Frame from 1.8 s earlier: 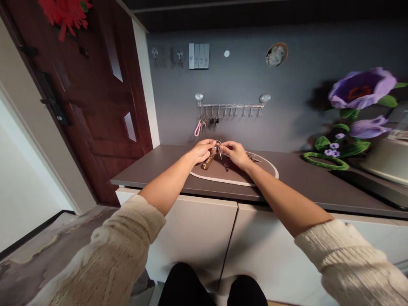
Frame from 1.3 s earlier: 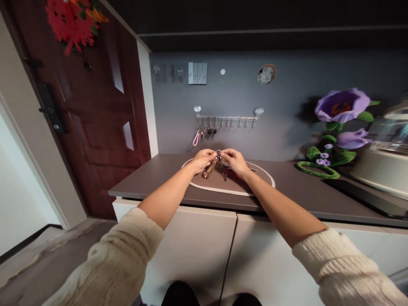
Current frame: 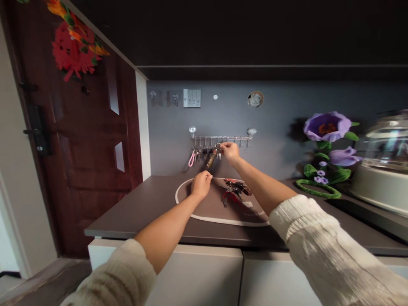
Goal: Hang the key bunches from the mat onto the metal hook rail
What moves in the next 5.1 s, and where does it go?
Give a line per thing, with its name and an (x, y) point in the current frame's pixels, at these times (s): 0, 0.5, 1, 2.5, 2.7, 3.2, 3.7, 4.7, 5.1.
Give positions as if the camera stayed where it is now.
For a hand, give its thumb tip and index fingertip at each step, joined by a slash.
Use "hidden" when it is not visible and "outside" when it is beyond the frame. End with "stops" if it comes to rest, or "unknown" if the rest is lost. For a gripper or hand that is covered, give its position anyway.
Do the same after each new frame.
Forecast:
left hand: (211, 176)/(212, 179) (210, 176)/(212, 179) (210, 176)/(211, 179) (220, 181)/(222, 181) (224, 183)/(225, 182) (223, 189)/(229, 188) (220, 190)/(224, 191) (221, 181)/(220, 180) (226, 182)/(223, 181)
right hand: (220, 145)/(219, 146) (221, 145)/(219, 146) (220, 148)/(219, 149) (233, 168)/(230, 168) (237, 176)/(234, 175) (240, 185)/(235, 184) (240, 187)/(234, 185) (238, 186)/(233, 185) (230, 187)/(228, 185)

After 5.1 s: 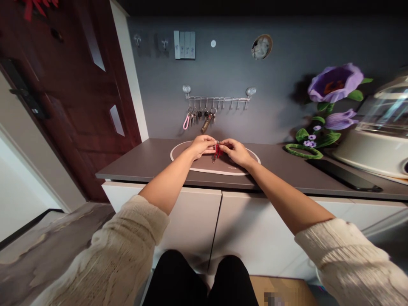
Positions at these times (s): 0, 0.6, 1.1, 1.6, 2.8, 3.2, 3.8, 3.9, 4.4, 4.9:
key bunch with red tag: (217, 150) (219, 152) (220, 150) (226, 138) (221, 116) (220, 119) stops
left hand: (218, 142)/(215, 142) (220, 142)/(218, 142) (217, 138)/(217, 138) (216, 136)/(217, 137) (212, 136)/(213, 140) (211, 137)/(212, 140) (211, 137)/(212, 140) (212, 137)/(212, 140) (217, 144)/(218, 144) (218, 149)/(218, 149)
right hand: (221, 146)/(220, 145) (221, 145)/(220, 146) (224, 141)/(223, 142) (227, 129)/(227, 130) (221, 108)/(222, 108) (221, 112)/(221, 112) (221, 115)/(221, 115) (222, 115)/(222, 115) (225, 130)/(226, 129) (225, 143)/(223, 141)

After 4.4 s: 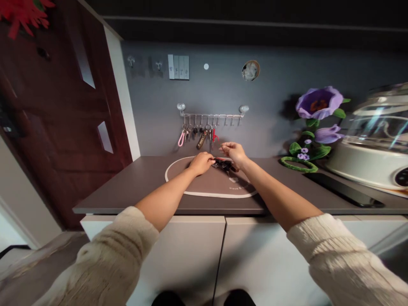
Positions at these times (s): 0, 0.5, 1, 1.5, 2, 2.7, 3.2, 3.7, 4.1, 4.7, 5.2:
small key bunch with dark and red keys: (219, 164) (219, 164) (215, 163) (215, 161) (215, 159) (219, 157) (227, 148) (224, 131) (220, 132) stops
left hand: (214, 161)/(214, 161) (215, 166)/(215, 166) (212, 162)/(213, 163) (212, 156)/(214, 158) (212, 153)/(213, 154) (215, 154)/(216, 155) (212, 158)/(213, 160) stops
right hand: (222, 146)/(222, 145) (222, 160)/(220, 158) (219, 161)/(217, 160) (216, 161)/(214, 158) (215, 158)/(213, 155) (218, 153)/(220, 155) (225, 142)/(226, 145) (224, 129)/(225, 129) (220, 127)/(221, 127) (220, 130)/(220, 130) (222, 132)/(222, 132)

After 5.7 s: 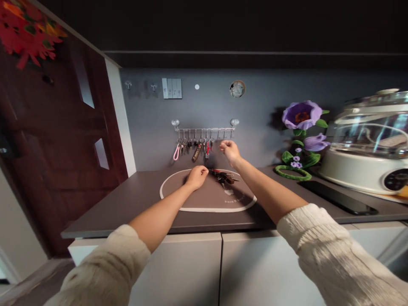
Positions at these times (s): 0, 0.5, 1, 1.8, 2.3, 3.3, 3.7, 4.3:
silver key bunch with black fob: (222, 178) (222, 178) (222, 178) (219, 176) (216, 174) (213, 174) (213, 176) (217, 174)
left hand: (207, 171)/(209, 173) (209, 174)/(211, 175) (212, 178)/(213, 179) (215, 176)/(214, 177) (214, 172)/(215, 176) (208, 165)/(210, 167) (209, 165)/(211, 167) (213, 166)/(214, 167)
right hand: (222, 144)/(222, 144) (222, 170)/(222, 170) (221, 177)/(217, 178) (218, 171)/(219, 172) (218, 166)/(220, 168) (217, 168)/(218, 169) (216, 168)/(215, 167) (218, 166)/(218, 168)

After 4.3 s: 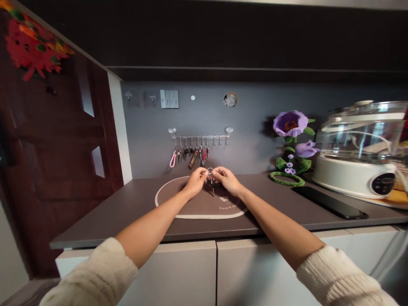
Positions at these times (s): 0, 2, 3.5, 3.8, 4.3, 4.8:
silver key bunch with black fob: (211, 180) (216, 155) stops
key bunch with dark brown leather strap: hidden (214, 180) (214, 180) (208, 183) stops
left hand: (208, 172)/(209, 173) (205, 175)/(207, 179) (202, 179)/(204, 178) (203, 180)/(205, 180) (204, 181)/(205, 181) (210, 180)/(209, 179)
right hand: (212, 172)/(213, 174) (216, 148)/(216, 150) (215, 180)/(214, 179) (214, 181)/(213, 180) (213, 176)/(213, 177) (209, 171)/(212, 171)

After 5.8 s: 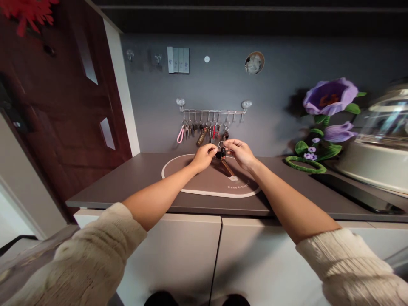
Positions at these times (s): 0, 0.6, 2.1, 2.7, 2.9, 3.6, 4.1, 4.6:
key bunch with dark brown leather strap: (224, 160) (231, 151) (236, 133) (235, 137) stops
left hand: (217, 149)/(219, 151) (220, 152)/(221, 154) (218, 154)/(219, 158) (217, 153)/(218, 157) (217, 153)/(218, 157) (212, 151)/(213, 154) (208, 155)/(210, 156) (209, 156)/(211, 156)
right hand: (225, 143)/(225, 145) (235, 135)/(231, 140) (239, 118)/(238, 122) (239, 123)/(236, 126) (239, 122)/(236, 127) (238, 133)/(237, 133) (220, 159)/(219, 157) (220, 154)/(219, 157)

